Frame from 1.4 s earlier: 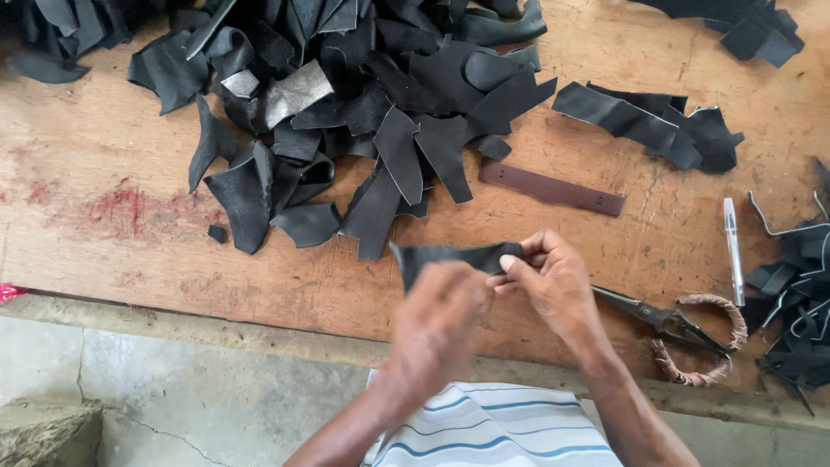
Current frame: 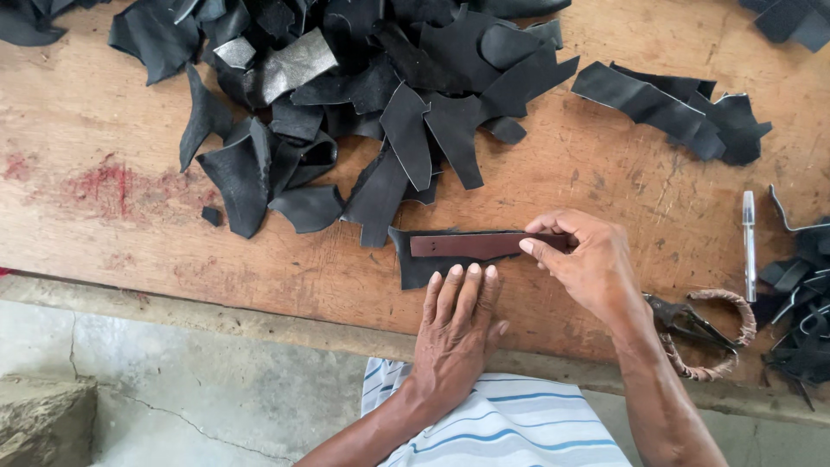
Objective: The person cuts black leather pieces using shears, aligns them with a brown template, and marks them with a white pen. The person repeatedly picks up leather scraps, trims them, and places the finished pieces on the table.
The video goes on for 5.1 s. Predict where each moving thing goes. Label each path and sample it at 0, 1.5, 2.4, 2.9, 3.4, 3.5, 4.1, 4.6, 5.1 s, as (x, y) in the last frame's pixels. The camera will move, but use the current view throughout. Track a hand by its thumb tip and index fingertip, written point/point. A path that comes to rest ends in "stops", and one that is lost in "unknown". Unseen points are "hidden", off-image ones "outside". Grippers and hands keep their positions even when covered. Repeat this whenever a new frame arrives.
long tapered black leather piece: (434, 263) (428, 265) (439, 239) (453, 244) (438, 249) (440, 257) (504, 292) (514, 296) (529, 304)
brown strip template: (488, 244) (472, 245) (509, 201) stops
shears with wrapped handles: (674, 318) (674, 318) (674, 318) (679, 322) (646, 344) (626, 349) (591, 344) (593, 339) (592, 334)
left hand: (503, 325)/(492, 273) (495, 320)/(486, 271) (500, 246)/(490, 228) (512, 258)/(518, 239) (510, 251)/(513, 232) (518, 250)/(514, 223) (552, 254)/(550, 252) (568, 256)/(565, 252) (589, 269)/(584, 264)
right hand: (524, 245)/(528, 231) (541, 239)/(547, 218) (650, 280)/(649, 268) (681, 360)/(694, 324) (602, 365)/(614, 367) (581, 363)/(596, 367) (559, 353)/(573, 352) (555, 343)/(571, 350) (562, 341)/(568, 353)

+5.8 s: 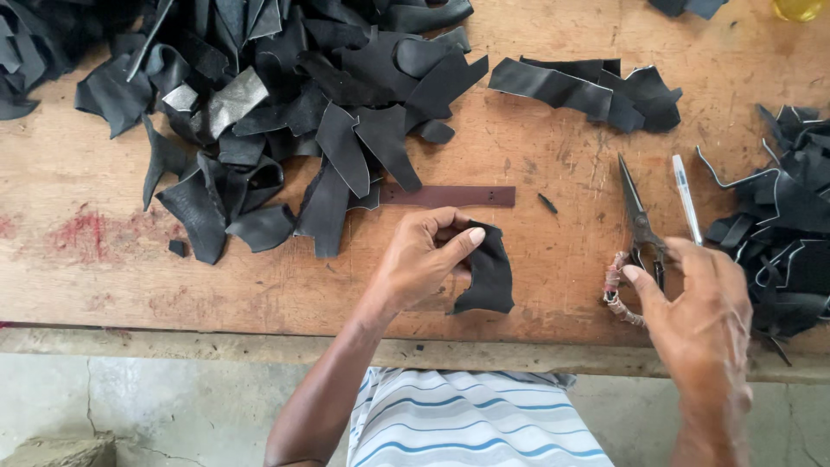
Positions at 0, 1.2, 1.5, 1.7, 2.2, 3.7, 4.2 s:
long tapered black leather piece: (488, 272) (463, 234) (463, 228) (465, 225) (467, 221) (470, 206) (478, 194)
left hand: (478, 233)/(484, 234) (434, 306)/(437, 280) (439, 279)/(434, 268) (434, 295)/(434, 271) (468, 322)/(446, 271) (477, 289)/(449, 241) (475, 262)/(457, 210)
right hand: (623, 278)/(664, 245) (459, 292)/(455, 270) (454, 278)/(455, 267) (456, 279)/(461, 267) (459, 269)/(462, 257) (467, 248)/(466, 240) (475, 247)/(475, 230)

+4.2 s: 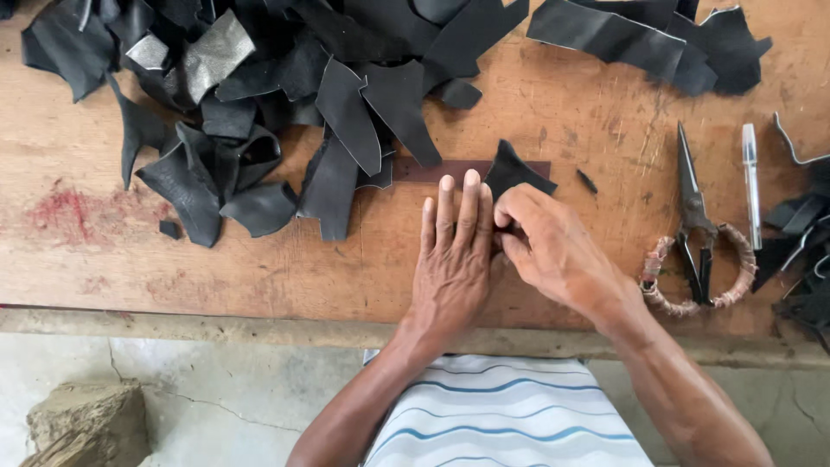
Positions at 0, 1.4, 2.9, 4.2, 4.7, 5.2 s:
long tapered black leather piece: (510, 175) (492, 198) (492, 208) (498, 196) (502, 182) (502, 179)
left hand: (502, 251)/(484, 194) (491, 311)/(480, 262) (467, 298)/(460, 254) (442, 256)/(438, 239) (464, 278)/(458, 235) (466, 287)/(461, 244)
right hand: (504, 236)/(505, 218) (501, 235)/(498, 229) (487, 282)/(480, 239) (476, 253)/(472, 242) (472, 242)/(477, 232) (473, 235)/(477, 233)

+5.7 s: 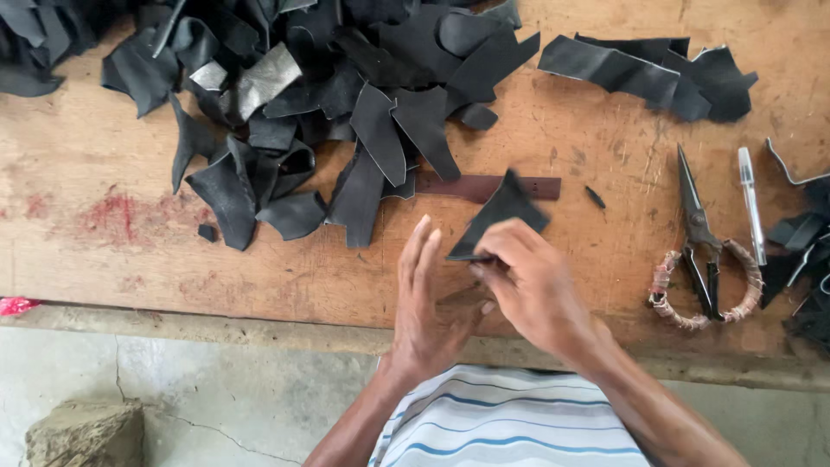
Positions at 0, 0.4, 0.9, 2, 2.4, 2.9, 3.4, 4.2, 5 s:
long tapered black leather piece: (501, 214) (485, 246) (487, 231) (470, 250) (462, 251) (455, 251) (451, 251) stops
brown strip template: (484, 187) (484, 187) (487, 185) (505, 237) stops
left hand: (487, 302)/(439, 233) (471, 240)/(481, 218) (468, 274)/(464, 218) (443, 278)/(431, 232) (491, 300)/(483, 259) (504, 302)/(497, 259) (496, 296)/(490, 255) (496, 295)/(490, 255) (502, 281)/(499, 238)
right hand: (475, 271)/(480, 259) (584, 213)/(593, 193) (551, 202)/(560, 162) (577, 240)/(575, 227) (575, 239)/(576, 225) (576, 239)/(575, 226) (570, 236)/(573, 223) stops

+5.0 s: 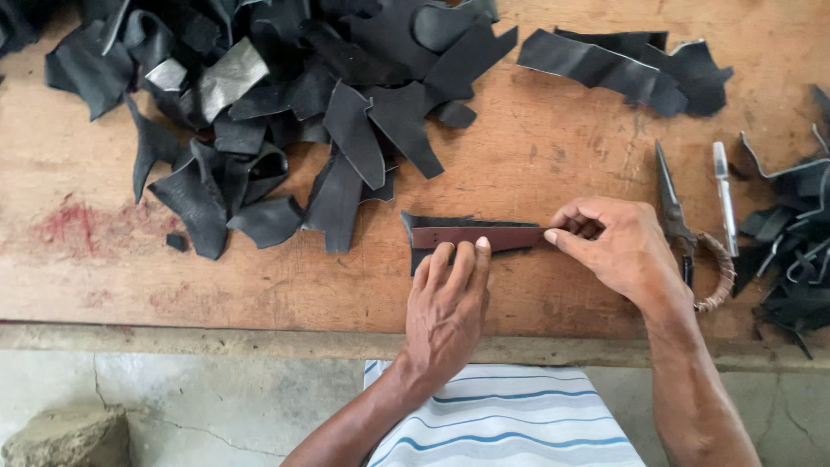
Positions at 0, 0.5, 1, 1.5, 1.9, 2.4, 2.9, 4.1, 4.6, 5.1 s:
long tapered black leather piece: (431, 253) (450, 225) (454, 223) (459, 228) (459, 229) (467, 228) (462, 258) stops
brown strip template: (481, 236) (493, 233) (477, 237) (460, 239) (454, 237) (465, 235) (480, 236) (470, 237) stops
shears with wrapped handles: (674, 223) (674, 223) (689, 195) (708, 186) (694, 186) (694, 186) (694, 186) (639, 329) (631, 318) (628, 309)
small black leather scrap: hidden hidden hidden hidden hidden outside outside (641, 195) (655, 215) (660, 214)
left hand: (485, 284)/(481, 241) (519, 244)/(503, 243) (512, 256)/(546, 224) (536, 244)/(542, 218) (533, 243)/(546, 215) (547, 246)/(558, 221) (587, 268)/(601, 243) (637, 223)/(644, 188) (669, 247)/(672, 211) (665, 238)/(680, 209)
right hand: (551, 237)/(554, 222) (636, 265)/(674, 227) (655, 217)/(680, 186) (698, 222)/(733, 194) outside outside outside (616, 370)/(612, 349) (609, 329)/(617, 326) (607, 314)/(614, 325)

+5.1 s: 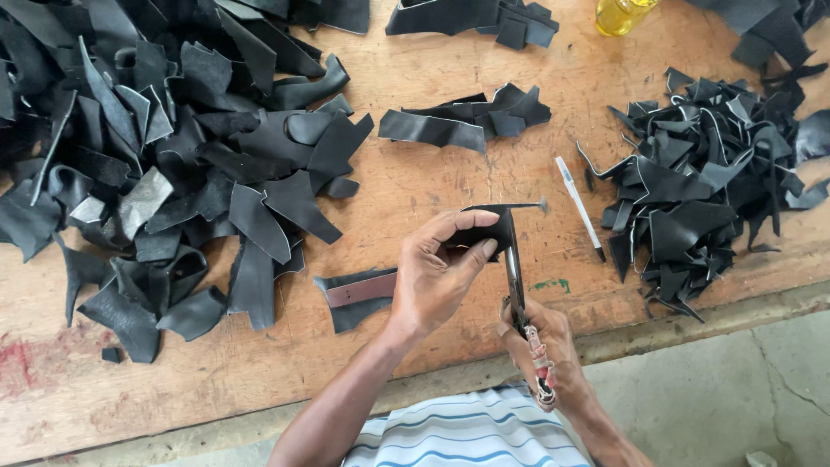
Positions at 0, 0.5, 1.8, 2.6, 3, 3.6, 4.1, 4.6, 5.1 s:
long tapered black leather piece: (355, 309) (355, 309) (355, 309) (344, 303) stops
brown strip template: (381, 287) (381, 287) (381, 287) (399, 281) stops
shears with wrapped handles: (520, 315) (532, 319) (593, 243) stops
small black leather scrap: (482, 230) (511, 240) (527, 247) (468, 259) (453, 259) stops
left hand: (492, 247)/(494, 223) (521, 257)/(526, 231) (458, 259)/(458, 230) (416, 285)/(412, 262) (414, 291)/(412, 261) (416, 291)/(415, 263) (401, 303)/(414, 267) stops
right hand: (500, 324)/(507, 332) (512, 326)/(519, 332) (524, 258)/(527, 214) (475, 263)/(476, 249) (458, 291)/(460, 251) (452, 302)/(456, 241) (450, 297)/(449, 244) stops

